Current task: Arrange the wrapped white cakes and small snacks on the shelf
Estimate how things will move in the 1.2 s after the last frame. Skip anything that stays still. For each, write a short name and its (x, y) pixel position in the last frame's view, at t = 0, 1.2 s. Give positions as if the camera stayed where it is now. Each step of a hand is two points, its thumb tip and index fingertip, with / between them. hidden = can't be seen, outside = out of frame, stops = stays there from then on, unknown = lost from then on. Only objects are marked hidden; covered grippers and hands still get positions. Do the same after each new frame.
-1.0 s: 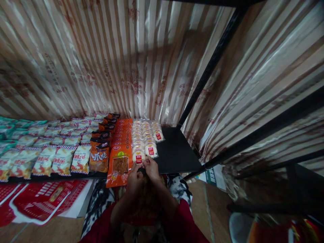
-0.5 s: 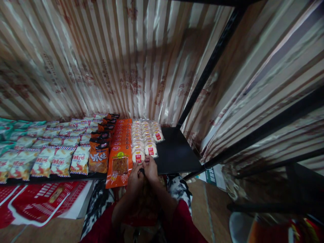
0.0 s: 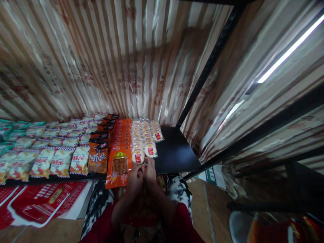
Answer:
right hand: (144, 166)/(144, 160) (152, 158)/(152, 150)

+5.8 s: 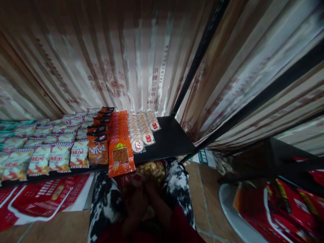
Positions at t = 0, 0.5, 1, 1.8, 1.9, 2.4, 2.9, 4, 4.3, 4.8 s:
wrapped round white cake with red label: (137, 180) (140, 178) (145, 178) (149, 176) (149, 176) (148, 172) (149, 164) (162, 145) (164, 141) (163, 134)
left hand: (142, 193)/(143, 187) (145, 193)/(147, 186) (140, 187)/(141, 179) (147, 181)/(144, 179) (146, 179)/(143, 177) (145, 174)/(144, 172) (145, 173)/(142, 162) (159, 154)/(155, 144) (162, 149)/(158, 141) (165, 144)/(162, 136)

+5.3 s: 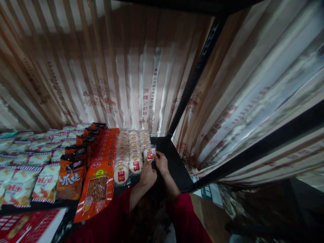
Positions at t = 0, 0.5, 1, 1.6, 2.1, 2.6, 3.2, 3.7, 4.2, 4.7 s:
left hand: (151, 170)/(151, 160) (149, 168)/(149, 159) (149, 168)/(150, 157) (147, 166)/(150, 155) (148, 165)/(150, 154) (149, 165)/(150, 154) (149, 164)/(150, 154) (149, 164)/(150, 154) (149, 165)/(150, 154) (153, 188)/(152, 178)
right hand: (155, 155)/(154, 153) (153, 153)/(152, 150) (152, 153)/(151, 150) (152, 153)/(151, 151) (157, 143)/(154, 142) (154, 138)/(149, 138) unknown

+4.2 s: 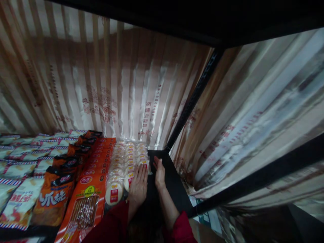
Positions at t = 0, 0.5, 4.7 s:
left hand: (145, 183)/(147, 170) (148, 211)/(148, 199) unknown
right hand: (161, 160)/(155, 157) (157, 185)/(151, 179) outside

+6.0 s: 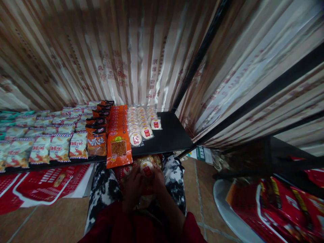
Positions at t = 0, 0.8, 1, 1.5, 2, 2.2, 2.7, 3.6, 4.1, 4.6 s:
wrapped round white cake with red label: (147, 169) (150, 162) (150, 159) (158, 150) (162, 142) (163, 138) (162, 131) (157, 125) stops
left hand: (142, 178)/(144, 177) (145, 169)/(147, 169) (145, 165)/(147, 165) (153, 157)/(155, 150) (159, 152)/(159, 140) (159, 149)/(159, 137) (162, 145)/(162, 136) (158, 140)/(157, 133) (158, 140)/(158, 132) (160, 142)/(162, 136)
right hand: (152, 168)/(151, 166) (156, 164)/(154, 160) (155, 164)/(154, 159) (162, 154)/(161, 150) (166, 144)/(166, 143) (166, 140)/(166, 139) (165, 133)/(165, 132) (160, 127)/(160, 125) (159, 129)/(159, 123) (164, 130)/(164, 127)

